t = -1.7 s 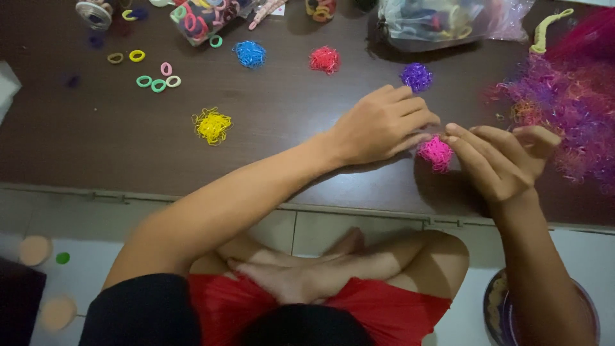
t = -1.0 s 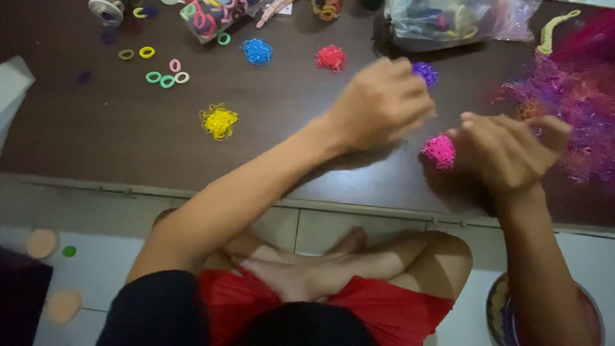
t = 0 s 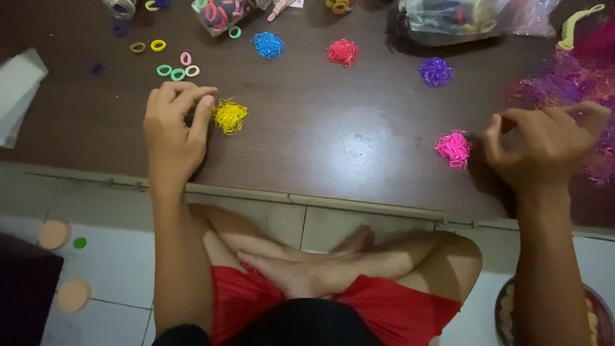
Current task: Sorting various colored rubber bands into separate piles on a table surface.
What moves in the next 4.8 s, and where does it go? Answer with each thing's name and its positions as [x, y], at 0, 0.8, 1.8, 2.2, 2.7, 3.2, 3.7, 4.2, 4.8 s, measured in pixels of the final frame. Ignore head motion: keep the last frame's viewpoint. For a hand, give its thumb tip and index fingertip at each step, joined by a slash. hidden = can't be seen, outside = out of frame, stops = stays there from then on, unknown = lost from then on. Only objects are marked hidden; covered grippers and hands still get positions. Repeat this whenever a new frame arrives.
small blue rubber band: hidden hidden hidden hidden [526, 109] [514, 107] [505, 106] [378, 71] [260, 38]
left hand: [210, 100]/[213, 91] [245, 124]/[237, 97] [247, 126]/[228, 86] [266, 111]/[241, 65] [493, 107]/[499, 94] [507, 114]/[507, 109] [494, 106]/[491, 104] [281, 25]/[274, 18] [252, 31]/[249, 32]
right hand: [506, 104]/[505, 120] [580, 118]/[576, 100] [536, 115]/[538, 114] [538, 111]/[533, 110] [532, 105]/[534, 103] [514, 103]/[517, 106] [524, 107]/[527, 115] [537, 105]/[534, 102] [549, 107]/[551, 98]

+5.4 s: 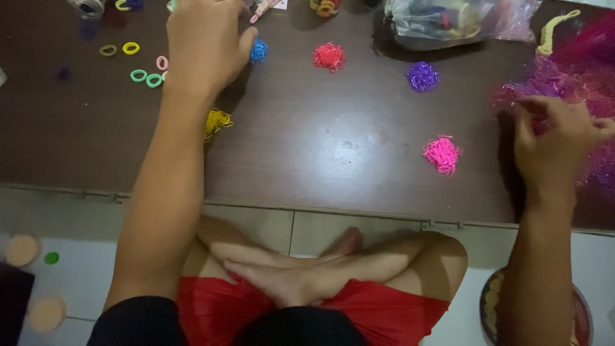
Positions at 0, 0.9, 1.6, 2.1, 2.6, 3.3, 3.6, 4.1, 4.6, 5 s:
small red rubber band: hidden hidden [458, 135] [435, 141] [328, 47] hidden hidden hidden hidden hidden
left hand: [248, 28]/[242, 9] [265, 29]/[260, 7] [410, 144]/[435, 129] [410, 150]/[423, 140] [321, 44]/[321, 40] [333, 63]/[346, 23] [343, 65]/[353, 19] [395, 98]/[411, 85] [382, 110]/[398, 93] [381, 114]/[401, 96]
right hand: [521, 105]/[524, 103] [502, 117]/[508, 113] [468, 122]/[467, 140] [444, 135]/[439, 145] [449, 129]/[460, 125] [531, 78]/[531, 69] [531, 63]/[532, 51] [532, 73]/[523, 64] [528, 100]/[531, 84] [526, 91]/[537, 79]

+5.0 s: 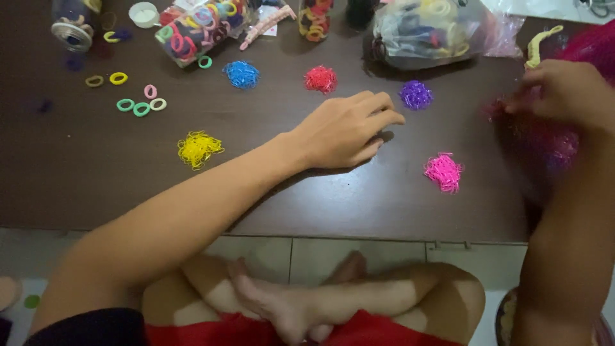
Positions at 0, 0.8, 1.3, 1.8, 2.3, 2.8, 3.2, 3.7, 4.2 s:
small purple rubber band: hidden hidden hidden hidden [475, 98] [434, 80] [433, 81] hidden hidden
left hand: [377, 136]/[396, 118] [377, 138]/[397, 116] [377, 139]/[396, 117] [378, 139]/[392, 123] [377, 139]/[390, 126] stops
right hand: [512, 110]/[521, 98] [514, 99]/[516, 85] [504, 93]/[496, 79] [508, 90]/[491, 73] [482, 101]/[488, 89] [444, 83]/[446, 77] [446, 80]/[445, 70] [411, 113]/[407, 71] [454, 90]/[439, 64]

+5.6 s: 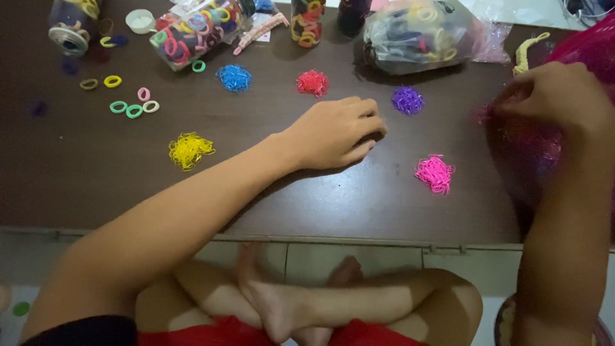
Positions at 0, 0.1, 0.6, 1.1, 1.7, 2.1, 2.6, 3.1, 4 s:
small pink rubber band: hidden hidden hidden hidden [463, 99] [463, 102] hidden hidden [442, 146]
right hand: [501, 111]/[509, 95] [500, 111]/[507, 97] [509, 100]/[514, 91] [509, 101]/[505, 89] [478, 108]/[475, 91] [479, 109]/[476, 93] [492, 95]/[486, 84] [482, 99]/[473, 84] [456, 156]/[444, 149]

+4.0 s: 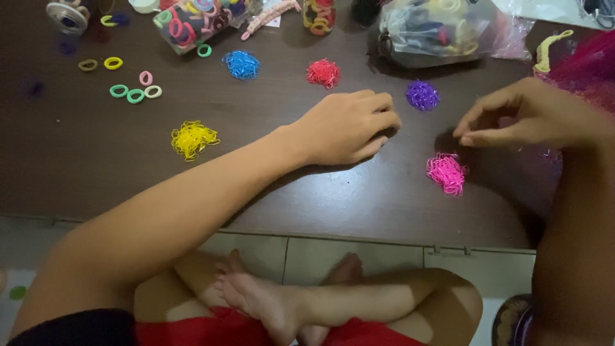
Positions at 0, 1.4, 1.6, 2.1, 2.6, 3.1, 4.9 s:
left hand: [380, 137]/[390, 126] [388, 127]/[398, 115] [385, 125]/[395, 112] [384, 130]/[392, 118] [384, 132]/[392, 124] [383, 133]/[395, 121] outside
right hand: [470, 152]/[458, 144] [442, 172]/[444, 146] [442, 171]/[443, 142] [445, 169]/[436, 154] [516, 110]/[507, 97] [550, 77]/[541, 62] [520, 73]/[523, 70]

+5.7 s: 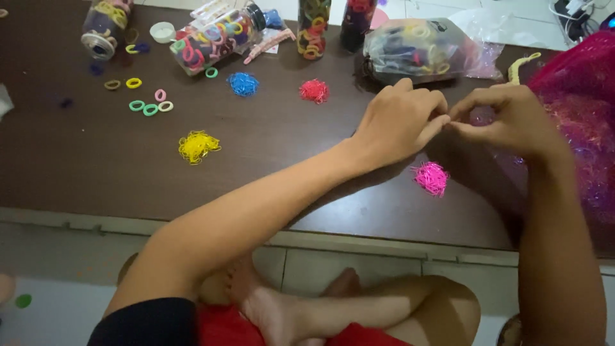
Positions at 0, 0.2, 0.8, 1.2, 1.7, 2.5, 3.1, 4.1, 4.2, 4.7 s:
small yellow rubber band: [450, 120] [442, 114] [441, 118] [375, 85] [177, 135] hidden hidden hidden hidden hidden
small blue rubber band: hidden hidden hidden hidden hidden [414, 111] [392, 124] [233, 68] [233, 70] hidden
left hand: [443, 119]/[438, 110] [425, 114]/[427, 109] [432, 120]/[429, 117] [361, 82]/[358, 76] [172, 130]/[172, 127] [285, 121]/[285, 96] [389, 124]/[384, 118] [224, 62]/[222, 54] [223, 64]/[220, 54] [248, 73]/[227, 62]
right hand: [457, 132]/[455, 118] [456, 123]/[454, 110] [448, 127]/[454, 113] [473, 103]/[470, 98] [468, 104]/[468, 95] [423, 98]/[426, 96] [396, 117]/[399, 119] [467, 91]/[470, 85] stops

